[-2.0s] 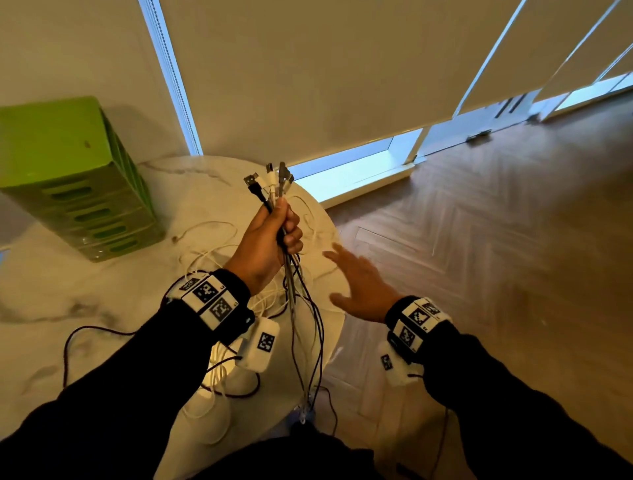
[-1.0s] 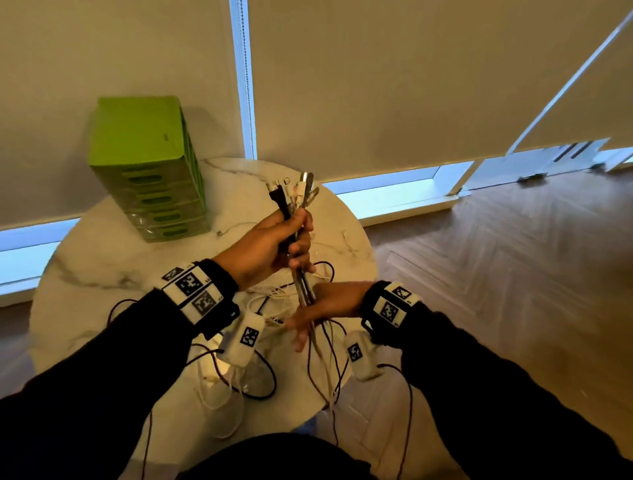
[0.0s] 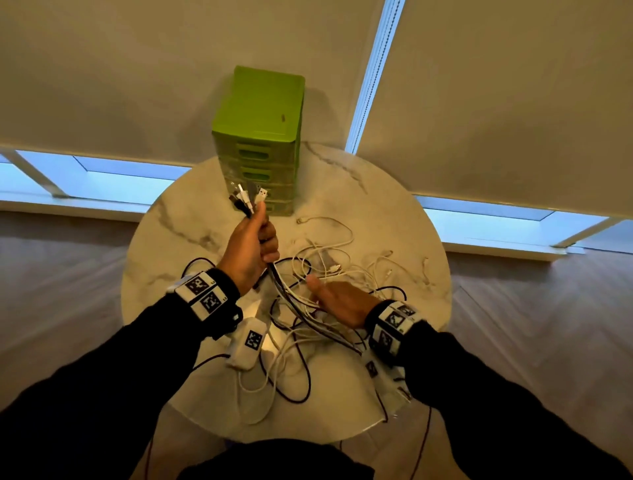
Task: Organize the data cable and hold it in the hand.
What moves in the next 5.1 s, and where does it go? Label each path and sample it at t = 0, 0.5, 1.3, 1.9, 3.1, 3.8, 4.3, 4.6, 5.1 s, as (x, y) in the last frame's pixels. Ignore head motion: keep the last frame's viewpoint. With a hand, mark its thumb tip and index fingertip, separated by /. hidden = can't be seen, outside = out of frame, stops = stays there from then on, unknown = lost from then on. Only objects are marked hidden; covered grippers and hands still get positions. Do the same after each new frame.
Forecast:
bundle of black and white data cables: (274, 272) (274, 286) (289, 281) (279, 310) (277, 312) (237, 255) (272, 290) (283, 279) (247, 248)
white data cable: (331, 262) (305, 254) (295, 257) (307, 276) (281, 270) (282, 281) (299, 232) (286, 239) (268, 204)
left hand: (261, 203)/(261, 224) (276, 232)/(269, 247) (284, 221)/(296, 231) (305, 288)/(318, 291) (282, 245)/(279, 243) (201, 161)/(220, 186) (278, 210)/(292, 240) (273, 200)/(287, 224) (218, 152)/(232, 175)
right hand: (307, 277)/(311, 309) (312, 254)/(310, 240) (302, 264)/(300, 254) (300, 246)/(301, 235) (289, 269)/(283, 268) (314, 302)/(323, 328) (309, 232)/(313, 253) (286, 257)/(290, 273) (355, 275)/(361, 295)

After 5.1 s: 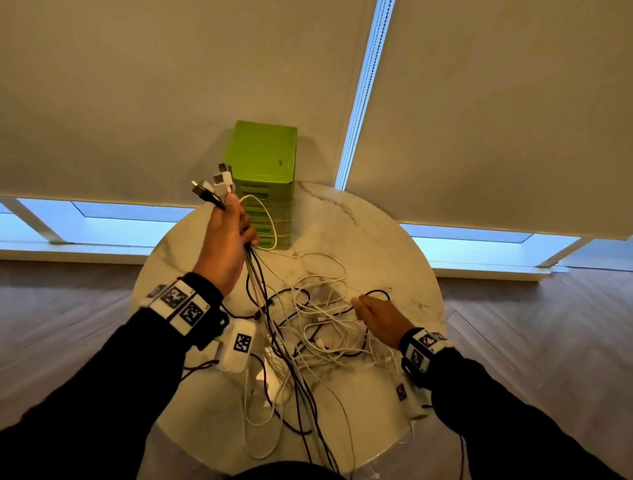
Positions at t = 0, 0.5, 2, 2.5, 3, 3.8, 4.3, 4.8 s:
bundle of black and white data cables: (255, 277) (294, 300) (401, 352) (370, 336) (362, 328) (387, 348) (453, 354) (484, 370)
white data cable: (272, 238) (311, 257) (432, 372) (404, 326) (417, 394) hidden hidden hidden
left hand: (230, 195)/(242, 214) (306, 236)/(309, 253) (420, 287)/(419, 303) (378, 261)/(383, 274) (368, 257)/(371, 277) (412, 288)/(420, 294) (471, 287)/(464, 309) (528, 332)/(503, 325)
right hand: (353, 299)/(360, 318) (296, 277)/(296, 281) (440, 382)/(460, 337) (421, 337)/(414, 336) (457, 434)/(468, 407) (350, 375)/(348, 354) (420, 387)/(425, 367) (508, 418)/(525, 421)

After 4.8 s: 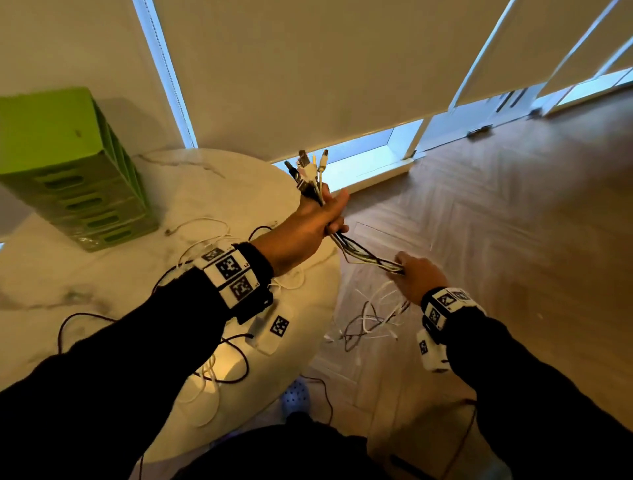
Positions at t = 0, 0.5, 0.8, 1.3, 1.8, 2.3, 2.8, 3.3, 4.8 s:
bundle of black and white data cables: (346, 245) (376, 246) (411, 232) (431, 233) (371, 233) (287, 223) (202, 255) (154, 282) (157, 309)
white data cable: hidden hidden hidden hidden hidden hidden hidden (217, 265) (186, 267)
left hand: (343, 194)/(328, 198) (387, 209)/(389, 225) (398, 292)/(402, 277) (409, 292)/(401, 276) (377, 189)/(372, 224) (271, 179)/(255, 194) (176, 198)/(168, 196) (131, 221)/(114, 236) (136, 251)/(132, 275)
right hand: (384, 274)/(396, 270) (368, 253)/(362, 249) (411, 227)/(417, 238) (429, 211)/(439, 219) (364, 254)/(373, 263) (301, 235)/(319, 244) (222, 304)/(225, 276) (225, 276)/(229, 270) (166, 257)/(161, 252)

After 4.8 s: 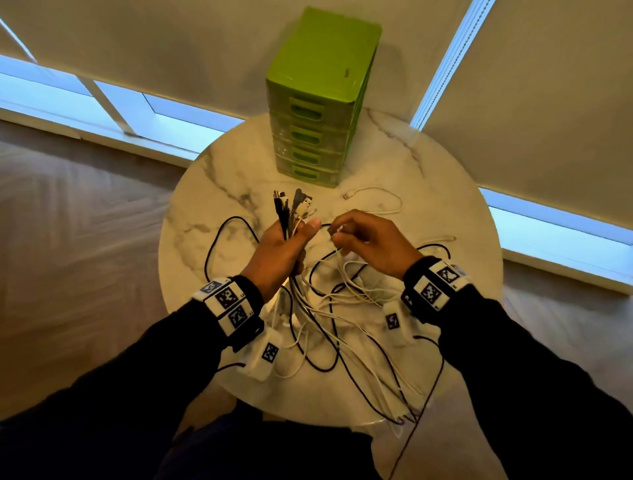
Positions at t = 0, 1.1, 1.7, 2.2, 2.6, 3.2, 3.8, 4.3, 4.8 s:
bundle of black and white data cables: (296, 285) (304, 274) (256, 237) (294, 262) (252, 220) (277, 260) (243, 233) (358, 282) (428, 349)
white data cable: (341, 259) (323, 241) (327, 227) (305, 224) (279, 174) (294, 206) (305, 208) (380, 273) (429, 391)
left hand: (317, 220)/(299, 240) (300, 193)/(317, 219) (238, 128)/(248, 165) (297, 175)/(304, 202) (202, 99)/(215, 131) (292, 175)/(301, 197) (234, 130)/(242, 144) (395, 195)/(396, 206) (494, 267)/(481, 294)
right hand: (333, 239)/(333, 231) (320, 249)/(320, 277) (377, 240)/(380, 262) (302, 238)/(303, 253) (345, 286)/(358, 313) (289, 216)/(288, 222) (362, 241)/(370, 255) (364, 310)/(360, 290) (516, 409)/(502, 417)

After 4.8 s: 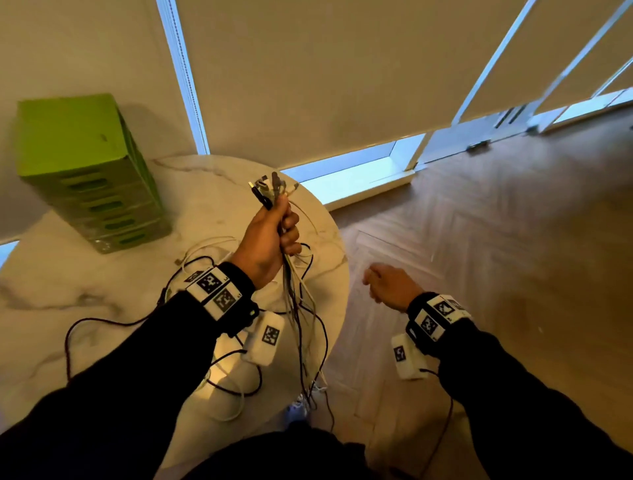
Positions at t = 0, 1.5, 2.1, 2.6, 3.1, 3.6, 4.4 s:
bundle of black and white data cables: (289, 269) (249, 270) (168, 260) (166, 300) (177, 312) (180, 306) (185, 315)
white data cable: hidden hidden hidden (221, 271) (215, 264) (184, 251) (169, 286)
left hand: (283, 197)/(286, 215) (240, 207)/(243, 227) (109, 168)/(99, 168) (138, 242)/(130, 252) (151, 259)/(143, 272) (153, 256)/(140, 267) (138, 254)/(160, 260)
right hand: (368, 270)/(368, 281) (277, 338)/(293, 333) (205, 346)/(200, 288) (234, 289)/(246, 297) (223, 255)/(226, 261) (194, 261)/(190, 264) (173, 287)/(185, 297)

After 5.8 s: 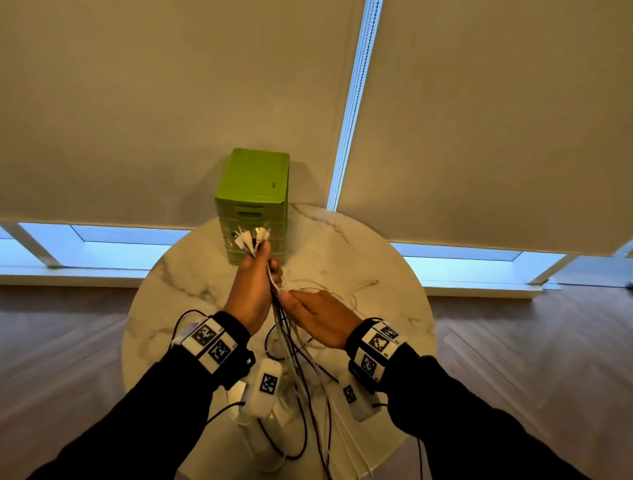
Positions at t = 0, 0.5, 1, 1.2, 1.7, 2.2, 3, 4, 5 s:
bundle of black and white data cables: (279, 309) (251, 297) (258, 315) (252, 310) (243, 310) (295, 336) (403, 393) (409, 364) (401, 364)
white data cable: (275, 285) (292, 285) (278, 269) (271, 276) (296, 225) (328, 282) (449, 376) (443, 357) hidden
left hand: (265, 243)/(274, 251) (233, 226)/(237, 241) (281, 249)/(276, 267) (257, 246)/(259, 249) (244, 242)/(246, 247) (317, 265)/(316, 276) (458, 336)/(451, 349) (436, 300)/(433, 324) (418, 304)/(409, 314)
right hand: (282, 295)/(293, 318) (333, 295)/(336, 317) (275, 271)/(277, 285) (273, 299)/(290, 315) (325, 283)/(320, 294) (321, 303)/(318, 320) (436, 389)/(446, 354) (453, 363)/(449, 367) (401, 418)/(413, 430)

